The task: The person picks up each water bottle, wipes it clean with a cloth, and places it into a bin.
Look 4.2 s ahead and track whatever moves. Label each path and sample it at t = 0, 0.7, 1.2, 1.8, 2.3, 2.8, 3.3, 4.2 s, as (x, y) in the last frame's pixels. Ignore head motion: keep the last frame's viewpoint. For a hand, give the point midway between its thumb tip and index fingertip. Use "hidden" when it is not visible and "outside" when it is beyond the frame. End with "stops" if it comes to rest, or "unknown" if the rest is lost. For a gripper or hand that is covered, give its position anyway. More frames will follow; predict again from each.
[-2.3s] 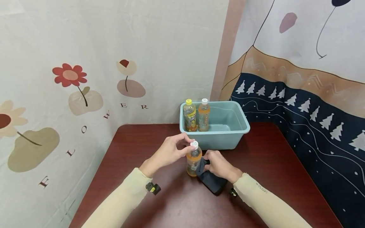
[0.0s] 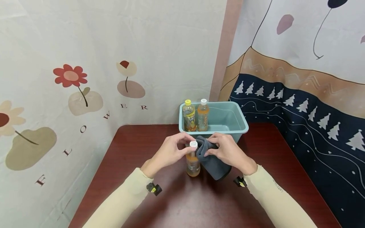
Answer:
dark gray cloth: (213, 161) (210, 164) (211, 175) (212, 179) (210, 168) (205, 163) (205, 164) (211, 181)
right hand: (198, 149) (195, 153) (199, 165) (200, 167) (196, 154) (192, 151) (192, 153) (196, 168)

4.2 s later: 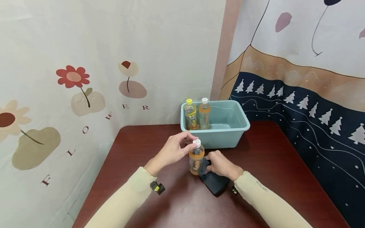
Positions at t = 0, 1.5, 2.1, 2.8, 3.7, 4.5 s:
dark gray cloth: (213, 179) (212, 164) (212, 173) (213, 179) (215, 165) (213, 161)
right hand: (198, 167) (197, 151) (200, 162) (200, 167) (197, 152) (198, 148)

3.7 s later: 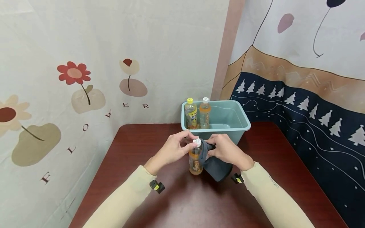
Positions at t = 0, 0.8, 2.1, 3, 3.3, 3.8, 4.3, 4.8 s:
dark gray cloth: (216, 164) (213, 160) (208, 161) (211, 178) (211, 175) (210, 161) (208, 160) (210, 166)
right hand: (198, 151) (198, 147) (195, 149) (196, 165) (196, 161) (194, 149) (193, 149) (196, 154)

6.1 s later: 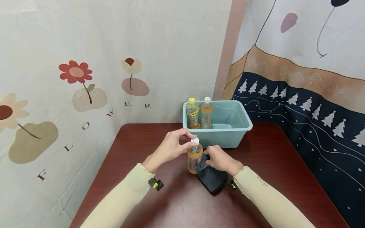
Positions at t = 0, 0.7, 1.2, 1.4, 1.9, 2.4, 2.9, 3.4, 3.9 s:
dark gray cloth: (212, 177) (211, 161) (210, 161) (211, 163) (211, 171) (212, 179) (212, 172) (210, 161) (210, 161)
right hand: (199, 161) (195, 148) (195, 149) (196, 151) (199, 159) (199, 166) (198, 158) (196, 148) (195, 147)

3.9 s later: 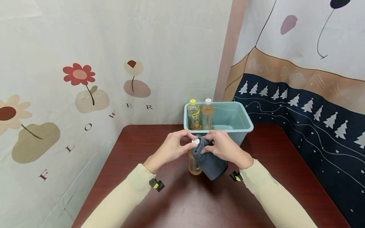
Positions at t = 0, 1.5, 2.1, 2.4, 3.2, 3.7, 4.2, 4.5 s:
dark gray cloth: (210, 161) (212, 168) (214, 181) (214, 181) (214, 166) (211, 164) (213, 168) (212, 176)
right hand: (196, 148) (199, 157) (202, 168) (202, 167) (199, 152) (197, 151) (200, 156) (201, 162)

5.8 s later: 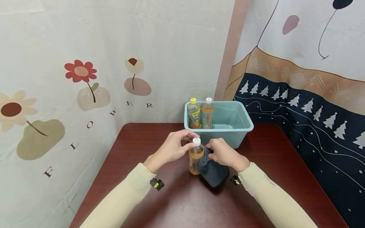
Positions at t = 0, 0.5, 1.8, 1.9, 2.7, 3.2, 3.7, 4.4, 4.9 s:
dark gray cloth: (213, 170) (211, 161) (212, 174) (212, 175) (214, 180) (214, 179) (213, 170) (211, 162) (212, 162)
right hand: (201, 155) (197, 148) (201, 160) (201, 162) (200, 167) (201, 165) (200, 155) (197, 148) (199, 148)

